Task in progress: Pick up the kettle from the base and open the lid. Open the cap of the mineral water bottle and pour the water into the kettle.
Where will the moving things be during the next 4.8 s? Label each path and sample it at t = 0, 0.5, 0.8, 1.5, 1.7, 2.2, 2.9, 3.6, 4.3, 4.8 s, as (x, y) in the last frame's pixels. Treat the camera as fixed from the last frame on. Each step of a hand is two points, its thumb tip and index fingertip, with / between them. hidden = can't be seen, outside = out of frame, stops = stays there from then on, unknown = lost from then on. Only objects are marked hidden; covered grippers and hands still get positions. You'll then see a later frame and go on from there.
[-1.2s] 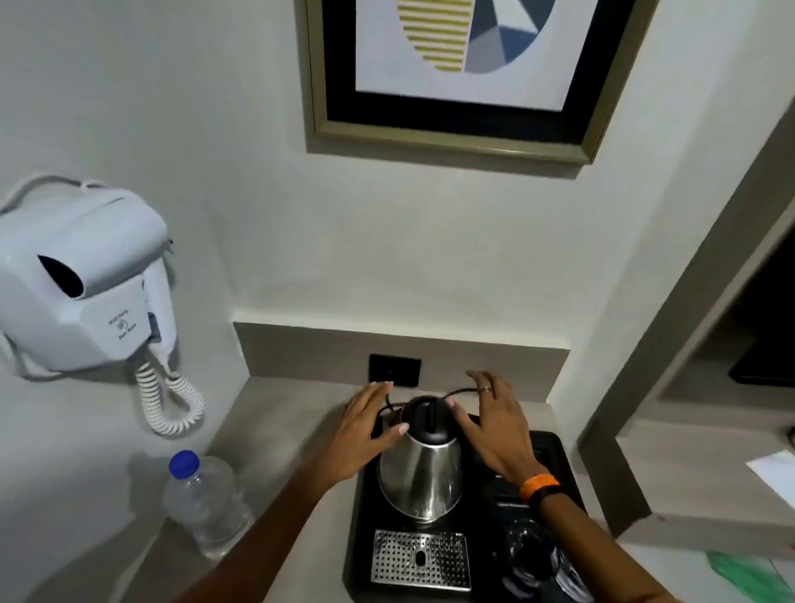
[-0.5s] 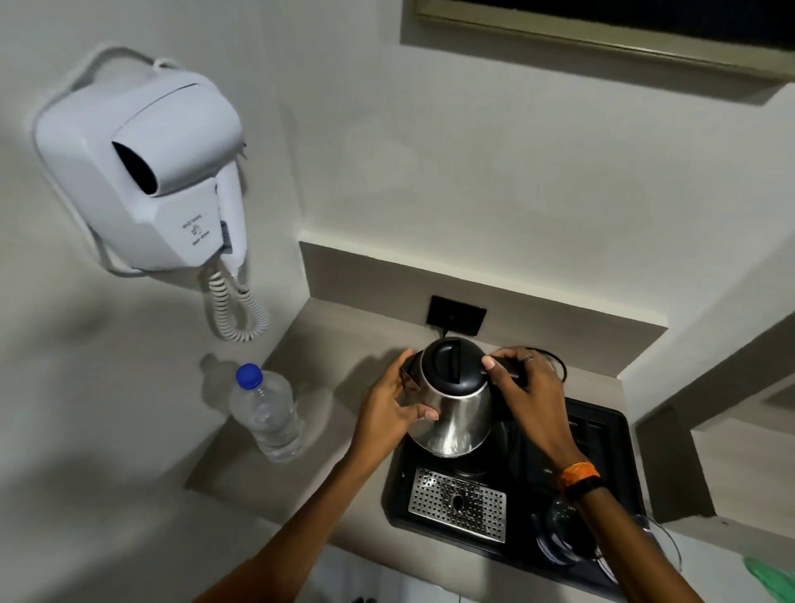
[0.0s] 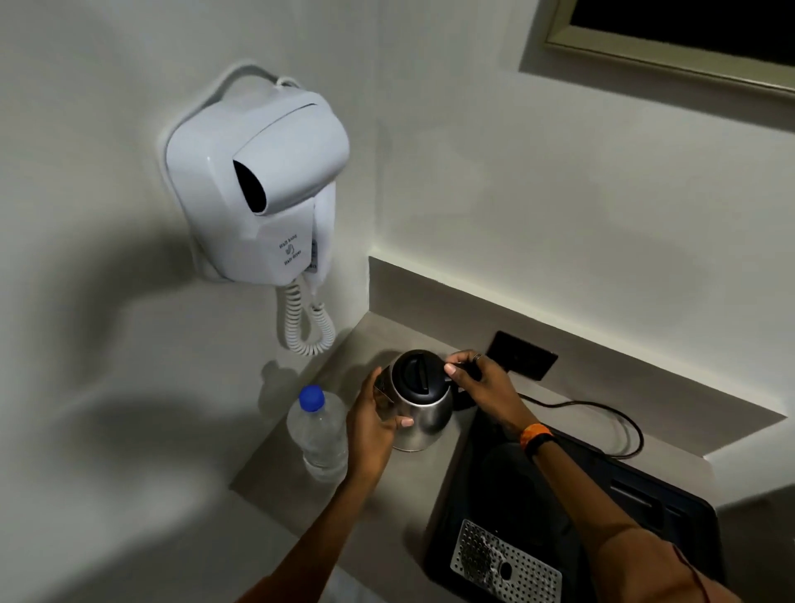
clear plastic water bottle: (320, 435) (320, 435) (320, 435) (328, 434) (330, 437) (327, 427) (362, 382) (363, 385) (359, 393) (363, 396)
blue bottle cap: (312, 398) (312, 398) (312, 398) (315, 394) (313, 397) (291, 412) hidden hidden hidden hidden
left hand: (402, 413)/(384, 376) (408, 414)/(376, 372) (409, 415)/(377, 370) (322, 396)/(321, 372) (336, 393)/(323, 366) (362, 427)/(306, 396) (376, 406)/(363, 352) (360, 397)/(369, 351) (355, 402)/(363, 354) (362, 407)/(367, 357)
right hand: (448, 368)/(447, 367) (411, 369)/(429, 349) (431, 353)/(430, 355) (464, 348)/(449, 359) (463, 348)/(447, 360) (462, 349)/(445, 359) (461, 348)/(445, 349) stops

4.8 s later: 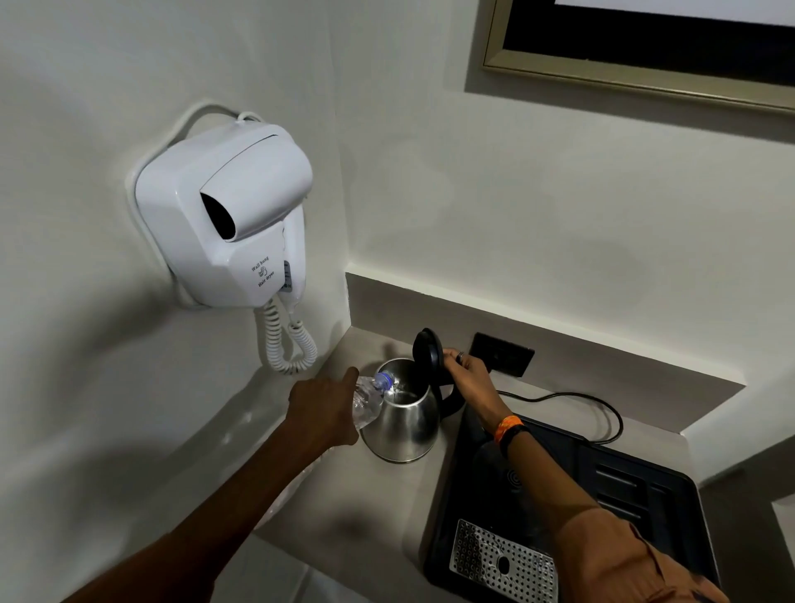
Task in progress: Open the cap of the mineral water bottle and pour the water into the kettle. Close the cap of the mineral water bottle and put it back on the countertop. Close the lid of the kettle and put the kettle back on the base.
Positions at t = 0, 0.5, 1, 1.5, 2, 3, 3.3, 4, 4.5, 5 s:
steel electric kettle with black lid and handle: (402, 412) (403, 412) (396, 413) (396, 415) (397, 413) (399, 411) (413, 413) (540, 465) (536, 472) (539, 477)
clear plastic water bottle: (349, 409) (353, 414) (325, 445) (326, 452) stops
blue bottle cap: hidden hidden hidden (281, 404) (293, 408) (314, 415) stops
left hand: (349, 421)/(350, 370) (368, 436)/(348, 380) (353, 451)/(303, 417) (296, 411)/(294, 393) (329, 417)/(343, 401) (413, 432)/(397, 387) (428, 426)/(366, 368) (556, 487)/(517, 412) (547, 491)/(512, 413) (533, 457)/(497, 399)
right hand: (443, 356)/(428, 358) (442, 356)/(425, 358) (442, 356)/(426, 367) (443, 358)/(427, 368) (439, 359)/(424, 362) (448, 399)/(439, 372) (455, 405)/(456, 375) (600, 477)/(611, 442) (596, 483)/(603, 442) (629, 456)/(608, 443)

